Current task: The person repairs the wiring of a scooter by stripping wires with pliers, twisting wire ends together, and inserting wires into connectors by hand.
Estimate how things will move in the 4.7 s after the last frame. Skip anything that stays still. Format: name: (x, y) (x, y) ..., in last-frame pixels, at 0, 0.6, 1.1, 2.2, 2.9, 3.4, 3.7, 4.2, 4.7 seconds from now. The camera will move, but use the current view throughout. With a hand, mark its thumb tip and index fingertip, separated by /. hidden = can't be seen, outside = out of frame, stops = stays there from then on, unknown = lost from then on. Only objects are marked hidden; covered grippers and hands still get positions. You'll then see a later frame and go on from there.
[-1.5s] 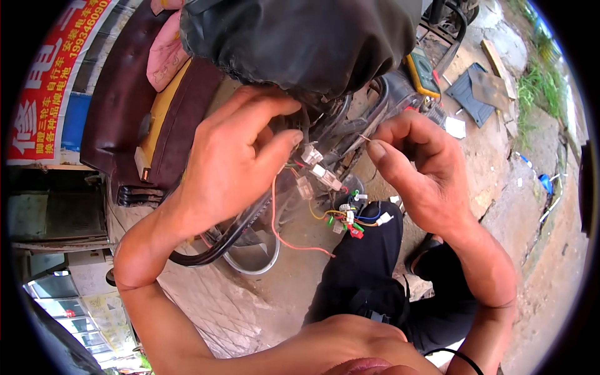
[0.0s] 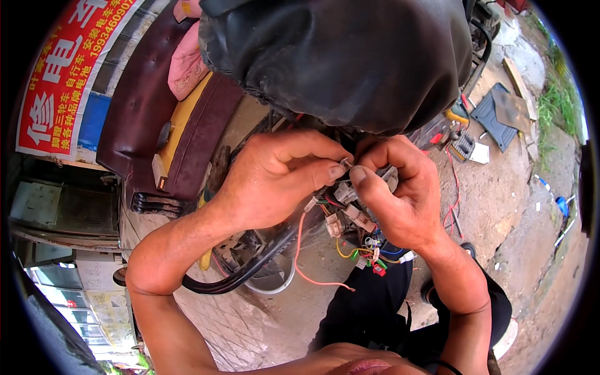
right hand: (360, 175)/(365, 175) (356, 175)/(361, 171) (356, 171)/(360, 167) (358, 171)/(359, 162) (358, 174)/(363, 170) (357, 177)/(362, 170) (356, 176)/(360, 168) (363, 171)/(366, 173) (357, 175)/(362, 171)

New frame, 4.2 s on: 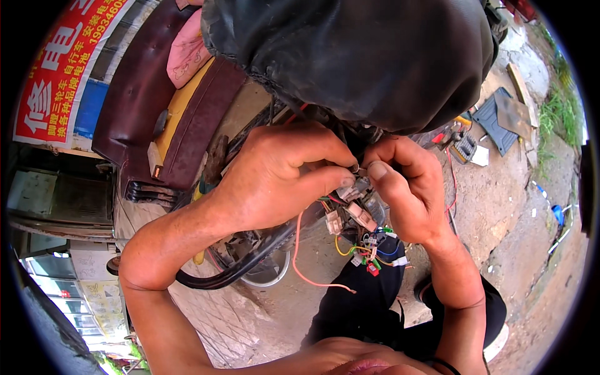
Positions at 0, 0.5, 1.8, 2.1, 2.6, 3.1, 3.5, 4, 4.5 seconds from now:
thin blue wire with stripped end: (364, 169) (358, 168) (360, 168) (358, 166) (362, 166) (380, 196) (404, 233) (384, 241) (438, 211)
left hand: (337, 174)/(340, 163) (335, 173)/(337, 163) (338, 174)/(340, 162) (338, 171)/(339, 160) (343, 172)/(350, 153) (349, 161)/(353, 148) (364, 230)/(398, 227) (349, 233)/(360, 233) (223, 125)/(211, 111)
right hand: (367, 169)/(371, 171) (361, 173)/(366, 169) (367, 173)/(366, 172) (364, 174)/(366, 169) (368, 174)/(367, 170) (380, 207)/(384, 209) (395, 232)/(395, 227) (386, 246)/(389, 245) (442, 222)/(441, 223)

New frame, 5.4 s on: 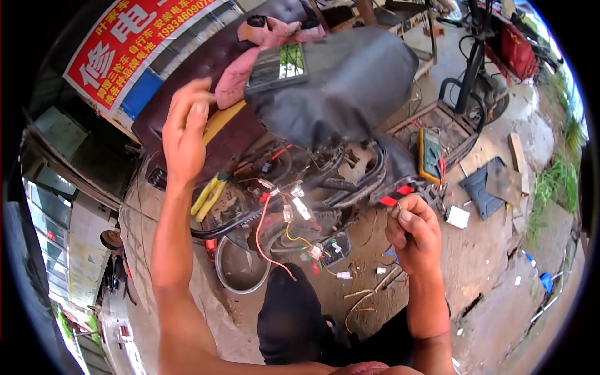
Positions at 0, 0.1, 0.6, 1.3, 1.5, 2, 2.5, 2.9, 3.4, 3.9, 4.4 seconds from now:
yellow-handled pliers: (216, 187) (216, 187) (216, 187) (214, 183) (208, 178) (289, 257) (346, 252) stops
thin blue wire with stripped end: (397, 208) (399, 209) (399, 211) (397, 206) (392, 211) (371, 225) (367, 229) stops
left hand: (206, 112)/(212, 105) (222, 60)/(243, 66) (222, 39)/(233, 54) (212, 196)/(208, 188) (203, 190)/(199, 188) (289, 283)/(297, 272) (353, 281)/(360, 266) (350, 270)/(345, 259) (343, 281)/(342, 273) (344, 276)/(350, 265) (345, 274)/(346, 255)
right hand: (401, 215)/(396, 216) (403, 215)/(400, 215) (403, 219)/(401, 221) (402, 212)/(398, 215) (398, 216)/(393, 218) (374, 230)/(375, 233) (371, 233)/(374, 236) (371, 231)/(374, 233) (371, 235)/(372, 240) (370, 232)/(372, 235) (371, 234)/(375, 233)

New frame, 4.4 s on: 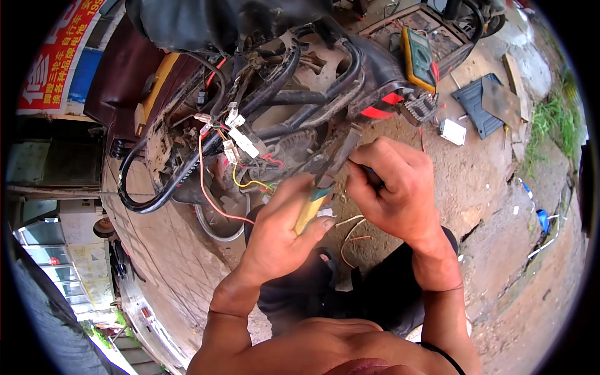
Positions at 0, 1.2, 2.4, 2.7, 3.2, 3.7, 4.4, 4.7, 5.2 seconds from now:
yellow-handled pliers: (320, 192) (323, 207) (318, 212) (249, 212) (107, 175) (150, 143) (149, 153) stops
thin blue wire with stripped end: (350, 160) (362, 174) (351, 181) (378, 178) hidden hidden (320, 204) (323, 202) (311, 202)
left hand: (328, 223)/(325, 196) (335, 245)/(343, 217) (327, 251)/(321, 240) (264, 257)/(279, 248) (125, 203)/(112, 194) (154, 163)/(140, 166) (304, 211)/(311, 189) (295, 207)/(302, 200) (289, 204)/(295, 197)
right hand: (356, 167)/(363, 166) (370, 185)/(370, 182) (357, 188)/(359, 192) (390, 184)/(379, 187) (362, 179)/(362, 179) (346, 177)/(346, 178) (330, 211)/(331, 209) (324, 210)/(325, 203) (317, 210)/(320, 204)

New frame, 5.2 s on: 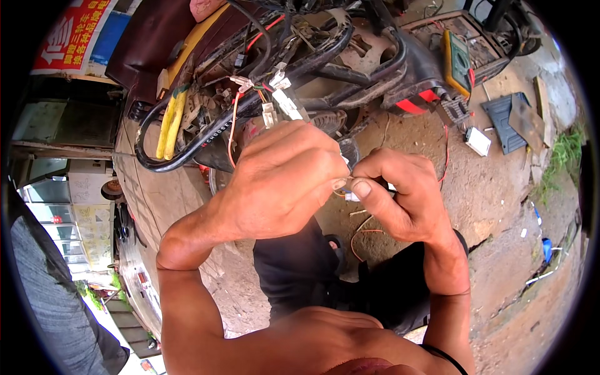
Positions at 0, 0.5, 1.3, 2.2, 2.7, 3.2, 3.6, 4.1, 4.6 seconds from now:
left hand: (327, 177)/(338, 169) (323, 172)/(336, 164) (349, 172)/(336, 188) (334, 183)/(344, 173) (346, 174)/(337, 182) (342, 178)/(341, 173) (335, 180)/(340, 171) (328, 178)/(335, 167) (326, 176)/(331, 165)
right hand: (355, 187)/(359, 182) (357, 181)/(359, 175) (359, 184)/(365, 175) (358, 180)/(369, 197) (357, 184)/(363, 181) (359, 180)/(366, 184) (354, 174)/(362, 200) (348, 177)/(355, 183) (351, 175)/(357, 176)

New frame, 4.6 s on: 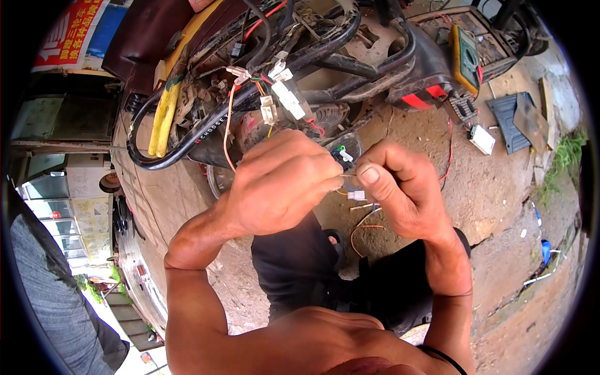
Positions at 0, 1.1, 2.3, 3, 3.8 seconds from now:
thin blue wire with stripped end: (351, 175) (344, 172) (370, 110) (299, 52) (300, 50)
left hand: (329, 176)/(335, 166) (321, 167)/(327, 157) (287, 51)/(285, 32) (285, 54)/(289, 50) (286, 55)/(289, 53)
right hand: (356, 177)/(362, 177) (356, 173)/(358, 179) (379, 124)/(380, 128) (309, 64)/(320, 64) (309, 61)/(320, 62)

